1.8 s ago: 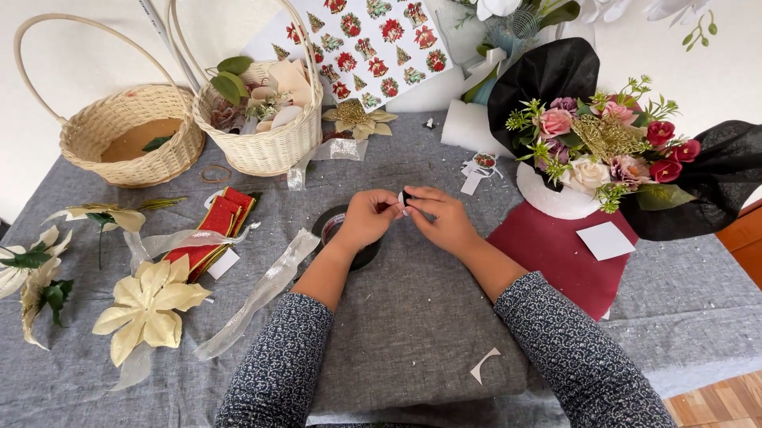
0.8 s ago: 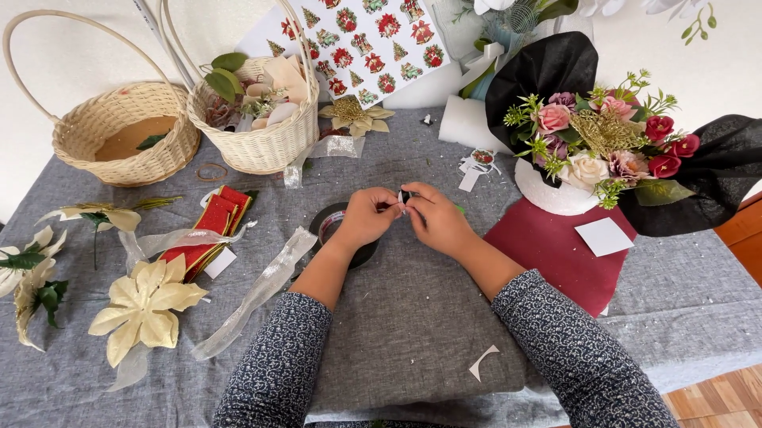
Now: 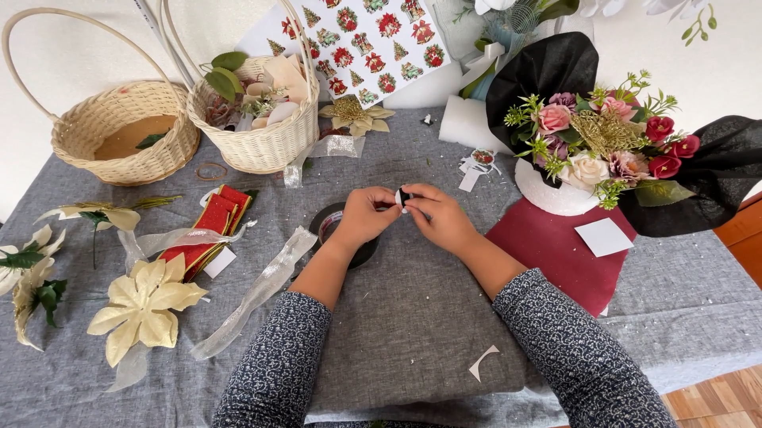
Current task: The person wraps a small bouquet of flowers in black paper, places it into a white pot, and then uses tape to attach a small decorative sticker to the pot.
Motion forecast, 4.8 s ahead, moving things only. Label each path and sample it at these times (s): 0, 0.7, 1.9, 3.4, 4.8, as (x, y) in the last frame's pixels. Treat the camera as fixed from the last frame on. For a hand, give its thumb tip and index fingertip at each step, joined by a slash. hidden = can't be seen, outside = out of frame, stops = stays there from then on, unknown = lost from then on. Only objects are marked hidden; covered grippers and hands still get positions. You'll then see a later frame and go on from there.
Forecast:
small white sticker with black tape square: (401, 199) (403, 200) (404, 202) (409, 200) (378, 177)
green craft knife: hidden hidden (444, 206) (444, 206) (425, 198)
left hand: (404, 207)/(404, 204) (399, 206)/(403, 204) (400, 207)/(405, 206) (402, 208)/(402, 206) (374, 189)/(374, 188)
right hand: (408, 206)/(405, 203) (407, 209)/(409, 205) (409, 212)/(409, 207) (439, 180)/(437, 195) (423, 205)/(429, 195)

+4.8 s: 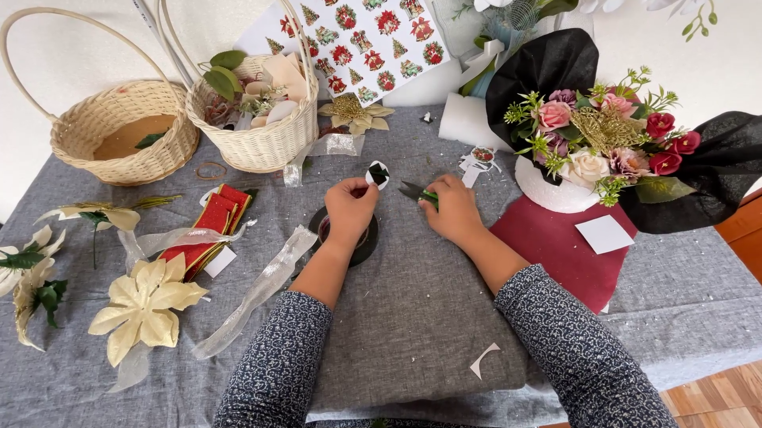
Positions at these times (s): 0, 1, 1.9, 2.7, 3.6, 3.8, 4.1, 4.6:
small white sticker with black tape square: (377, 175) (387, 180) (389, 181) (392, 181) stops
green craft knife: (424, 195) (419, 185) (418, 190) (432, 185) (422, 191) (424, 190) (426, 188) (437, 184)
left hand: (373, 187)/(373, 186) (382, 189)/(382, 188) (383, 191)/(383, 188) (385, 191)/(385, 190) (386, 193)/(387, 193) stops
right hand: (422, 202)/(428, 192) (417, 191)/(416, 175) (417, 192)/(415, 182) (425, 184)/(423, 176) (413, 194)/(417, 182) (414, 193)/(417, 183) (416, 189)/(418, 182) (426, 179)/(427, 175)

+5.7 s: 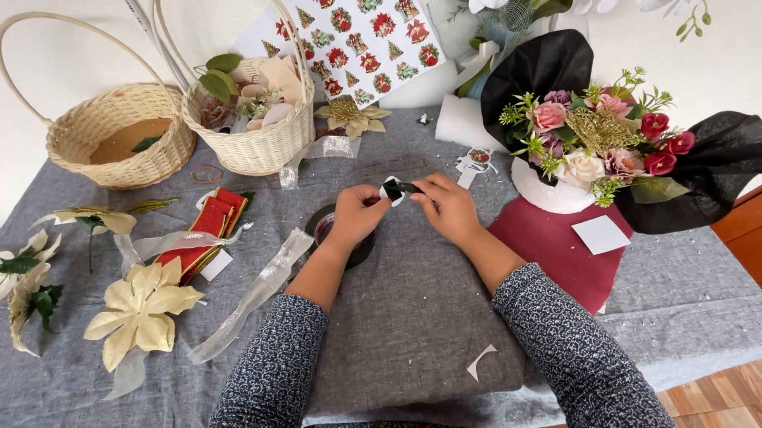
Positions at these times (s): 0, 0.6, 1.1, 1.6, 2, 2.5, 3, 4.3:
right hand: (413, 193)/(413, 182) (411, 197)/(413, 184) (414, 192)/(413, 183) (413, 190)/(415, 184) (416, 186)/(416, 180) (419, 196)/(424, 185) (417, 202)/(419, 177) (431, 191)/(437, 155)

